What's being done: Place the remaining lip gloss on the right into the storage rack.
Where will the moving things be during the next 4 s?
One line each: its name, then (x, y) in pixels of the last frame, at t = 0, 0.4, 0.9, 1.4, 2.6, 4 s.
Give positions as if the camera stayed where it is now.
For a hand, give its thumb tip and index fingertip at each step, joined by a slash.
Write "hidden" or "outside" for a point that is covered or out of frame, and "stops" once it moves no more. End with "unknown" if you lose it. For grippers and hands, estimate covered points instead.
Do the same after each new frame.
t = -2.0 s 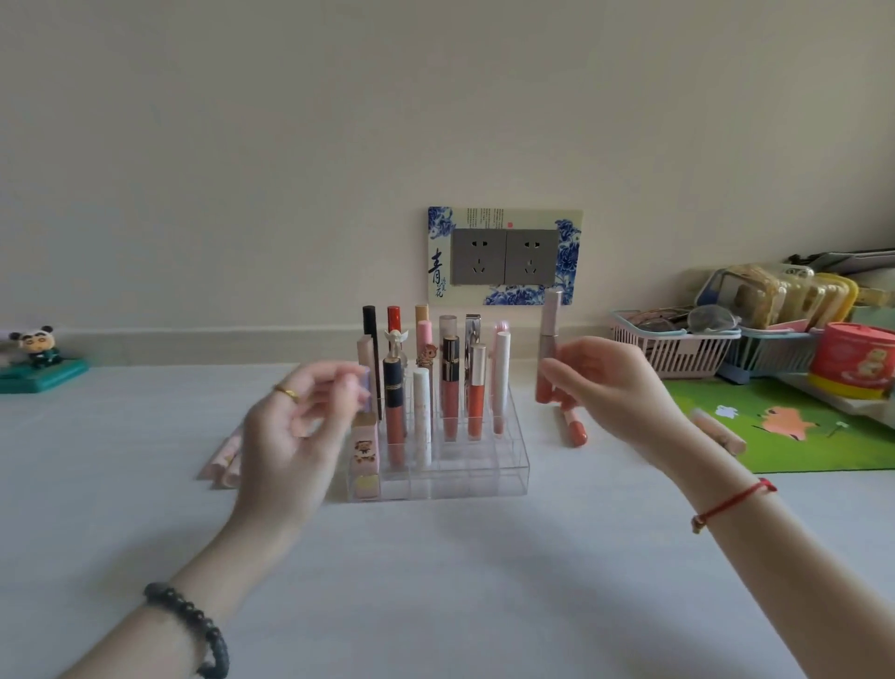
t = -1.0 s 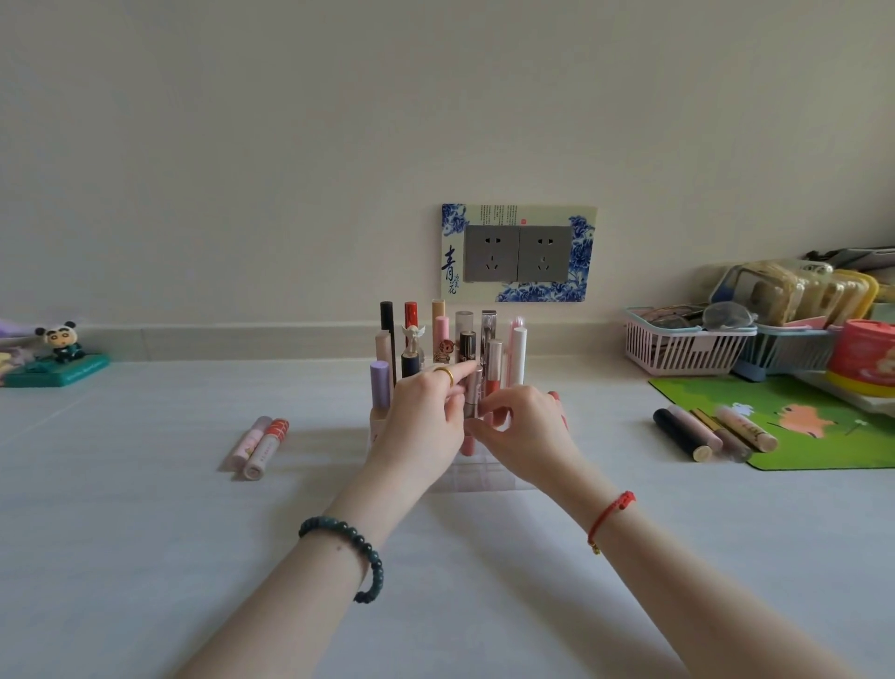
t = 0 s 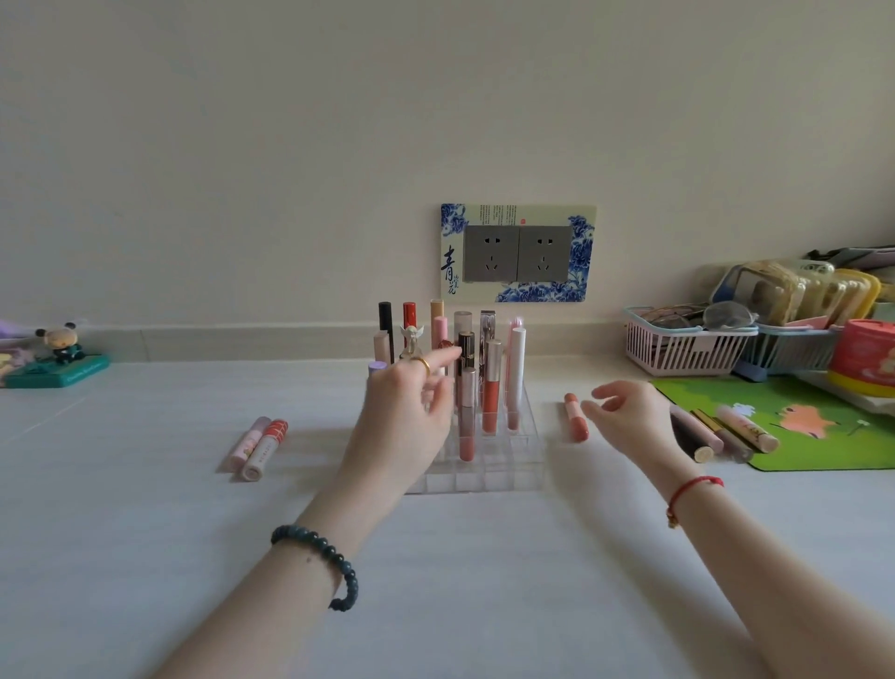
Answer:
coral orange lip gloss: (576, 417) (561, 403) (556, 329) (495, 399) (489, 414) (495, 414)
left hand: (447, 369)/(461, 334) (301, 356)/(329, 346) (342, 393)/(392, 416) (400, 492)/(377, 408) (392, 489)/(375, 410) (394, 485)/(372, 411)
right hand: (584, 395)/(593, 391) (572, 404)/(571, 427) (588, 316)/(613, 293) (505, 388)/(511, 359) (483, 414)/(501, 388) (482, 410)/(496, 402)

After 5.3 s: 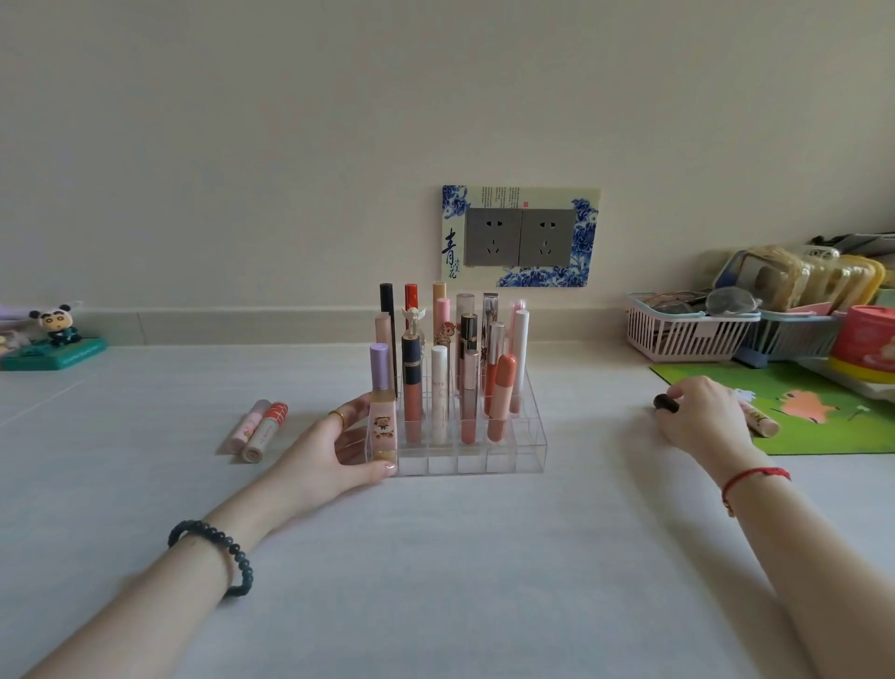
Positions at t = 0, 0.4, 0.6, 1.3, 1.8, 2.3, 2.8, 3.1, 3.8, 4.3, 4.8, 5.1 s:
black lipstick tube: (668, 405) (658, 371) (592, 346) (524, 404) (520, 403) (508, 404) stops
pale pink frosted lip gloss: (687, 411) (687, 411) (687, 411) (687, 411) (687, 411) (687, 411) (676, 401) (673, 385) (398, 407) (398, 430) (404, 434) (408, 437)
white lip gloss with red striped cap: (264, 433) (264, 433) (264, 433) (264, 433) (264, 433) (264, 433) (264, 433) (267, 428) (272, 416) (289, 429) (298, 399) (305, 364)
left hand: (391, 470)/(378, 397) (389, 470)/(379, 401) (391, 470)/(379, 401) (393, 468)/(378, 395) (396, 467)/(378, 394) (390, 470)/(378, 397) (376, 469)/(358, 390) (304, 386)/(299, 353) (268, 426)/(278, 406) (305, 415)/(293, 401) (310, 391)/(308, 389) (315, 348)/(321, 330)
right hand: (674, 414)/(671, 410) (662, 379)/(662, 374) (589, 347)/(606, 307) (524, 395)/(524, 370) (519, 392)/(519, 365) (669, 384)/(670, 366) (692, 408)/(695, 410) (685, 387)/(690, 401) (411, 381)/(418, 379) (406, 408)/(405, 395) (402, 416)/(401, 392) (397, 405)/(401, 364)

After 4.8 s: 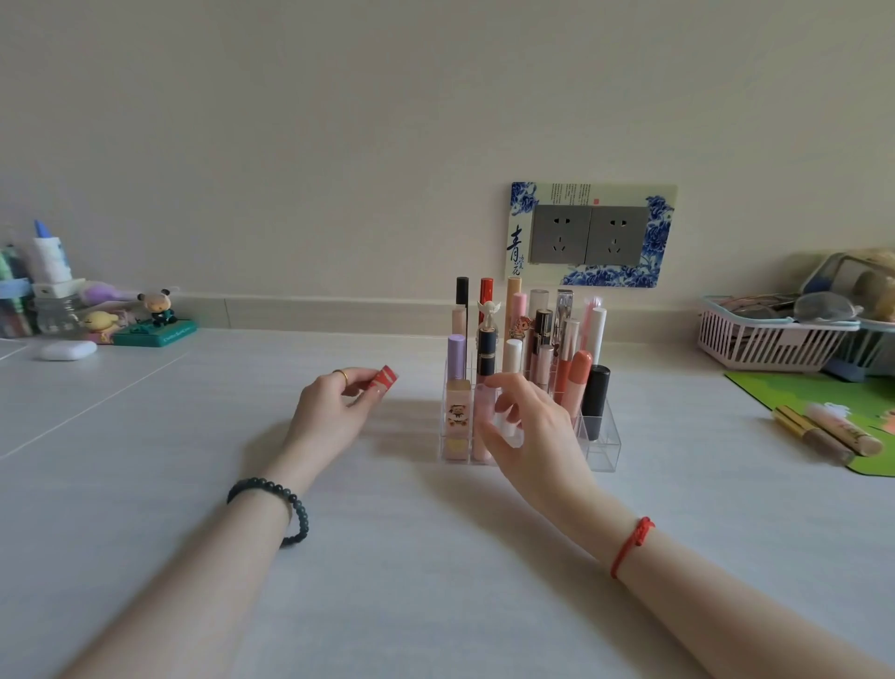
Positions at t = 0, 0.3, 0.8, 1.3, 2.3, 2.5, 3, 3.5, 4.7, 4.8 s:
white lip gloss with red striped cap: (378, 384) (399, 350) (498, 415) (524, 403) (514, 417) stops
pink lip gloss with lilac frosted cap: (345, 407) (345, 407) (345, 407) (359, 381) (379, 341) (437, 338) (562, 361) (551, 403) (543, 426) (543, 426)
lip gloss with gold cap: (812, 435) (812, 435) (812, 435) (812, 435) (812, 435) (812, 435) (812, 435) (812, 435) (782, 418) (780, 417)
left hand: (387, 377)/(384, 375) (405, 335)/(410, 319) (499, 402)/(509, 377) (384, 376)/(381, 364) (382, 342)/(367, 310) (439, 344)/(425, 294) (511, 383)/(498, 343) (415, 358)/(423, 349) (409, 367)/(429, 369) (408, 368)/(430, 371)
right hand: (477, 405)/(476, 382) (479, 393)/(485, 354) (510, 375)/(506, 348) (528, 368)/(530, 342) (523, 381)/(522, 357) (551, 345)/(555, 314) (561, 349)/(572, 320) (548, 387)/(551, 362) (793, 431)/(778, 412) (800, 437)/(784, 420)

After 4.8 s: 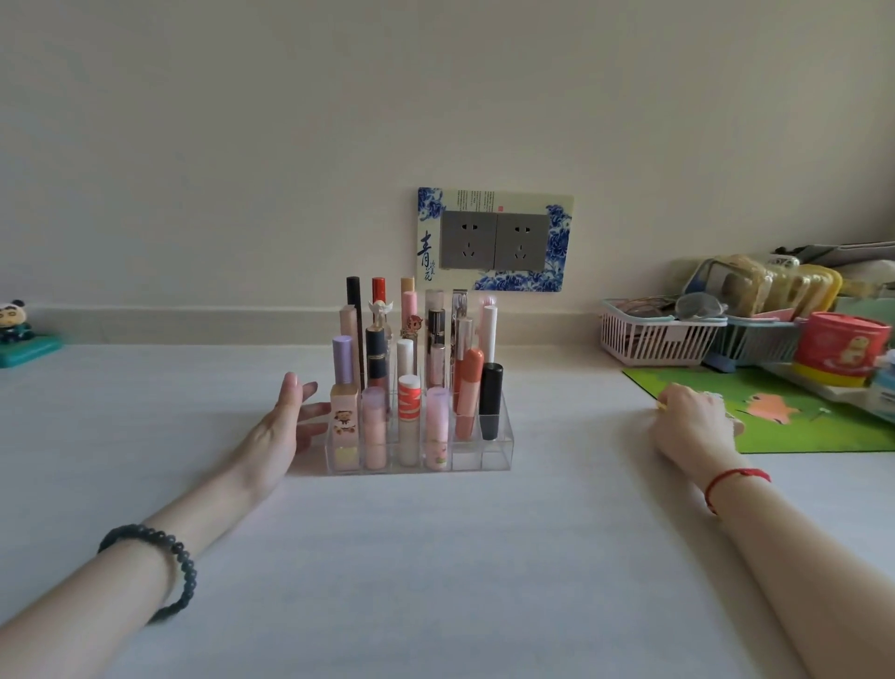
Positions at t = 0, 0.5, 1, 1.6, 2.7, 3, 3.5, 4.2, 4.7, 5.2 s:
coral orange lip gloss: (468, 393) (468, 393) (468, 393) (468, 393) (468, 393) (468, 393) (468, 393) (468, 393) (454, 357) (454, 362)
lip gloss with gold cap: (661, 406) (547, 339) (466, 404) (467, 425) stops
pink lip gloss with printed pattern: (737, 426) (737, 426) (737, 426) (737, 426) (627, 333) (515, 388) (495, 417) (492, 424) stops
left hand: (292, 374)/(325, 378) (297, 374)/(332, 382) (308, 376)/(348, 381) (368, 452)/(355, 389) (360, 460)/(350, 392) (362, 461)/(348, 389) (360, 458)/(348, 389) (369, 450)/(351, 387) stops
right hand: (679, 424)/(667, 409) (544, 341)/(561, 289) (458, 399)/(464, 361) (455, 414)/(461, 384) (621, 329)/(639, 289) (509, 383)/(515, 347) (489, 410)/(489, 384) (497, 345)/(489, 327) (459, 366)/(475, 367) (451, 360)/(464, 366)

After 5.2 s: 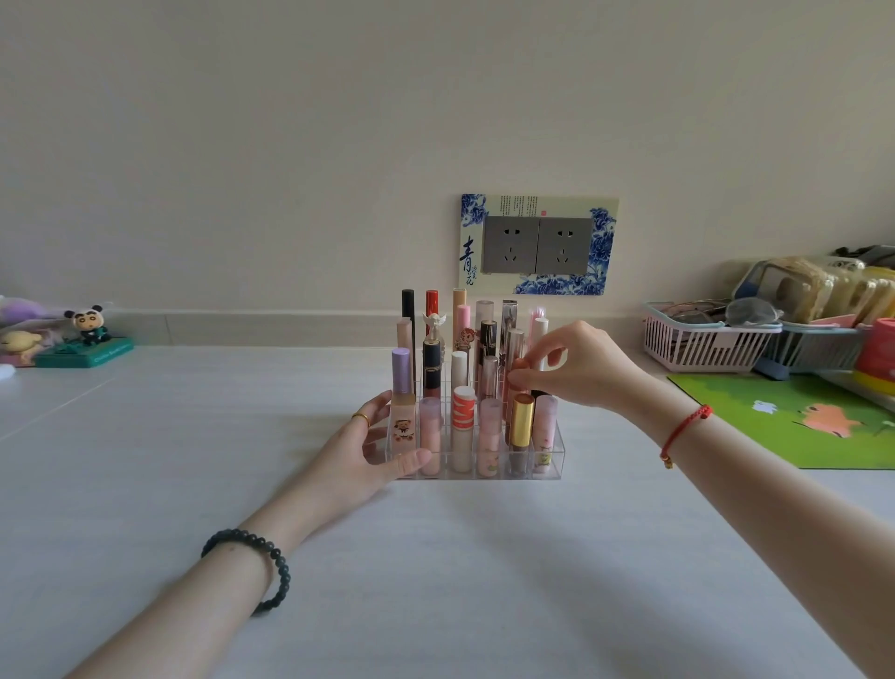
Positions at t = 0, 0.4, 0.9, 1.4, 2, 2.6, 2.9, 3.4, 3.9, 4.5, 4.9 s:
left hand: (430, 457)/(400, 390) (430, 458)/(401, 391) (429, 456)/(399, 390) (428, 455)/(399, 389) (430, 451)/(398, 388) (423, 445)/(386, 378) (421, 446)/(386, 381) (422, 448)/(387, 384) (419, 440)/(386, 380) (397, 359)/(395, 344) (406, 365)/(407, 353)
right hand: (504, 372)/(516, 377) (512, 365)/(518, 367) (506, 358)/(509, 359) (504, 360)/(511, 357) (545, 314)/(550, 336) (551, 391)/(559, 398) (538, 427)/(553, 431) (538, 412)/(553, 438) (539, 416)/(557, 440) (570, 370)/(572, 390) (570, 370)/(570, 387)

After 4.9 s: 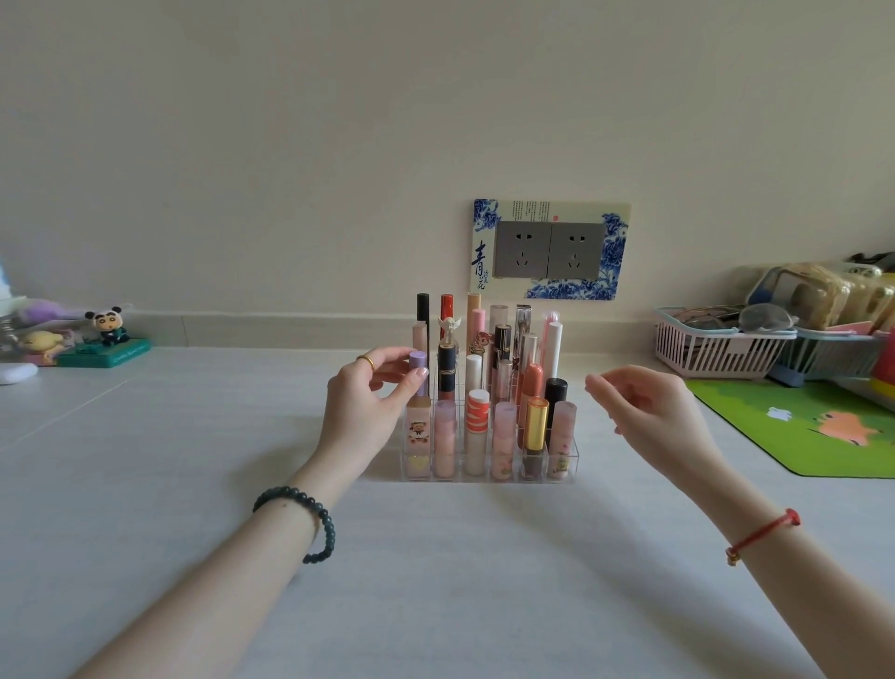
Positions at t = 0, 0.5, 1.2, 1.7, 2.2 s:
left hand: (422, 368)/(423, 357) (421, 370)/(421, 358) (419, 372)/(420, 358) (419, 378)/(419, 362) (440, 455)/(391, 371)
right hand: (585, 375)/(585, 391) (479, 285)/(476, 281) (470, 298)/(471, 300) (554, 316)/(555, 313) (606, 363)/(592, 360)

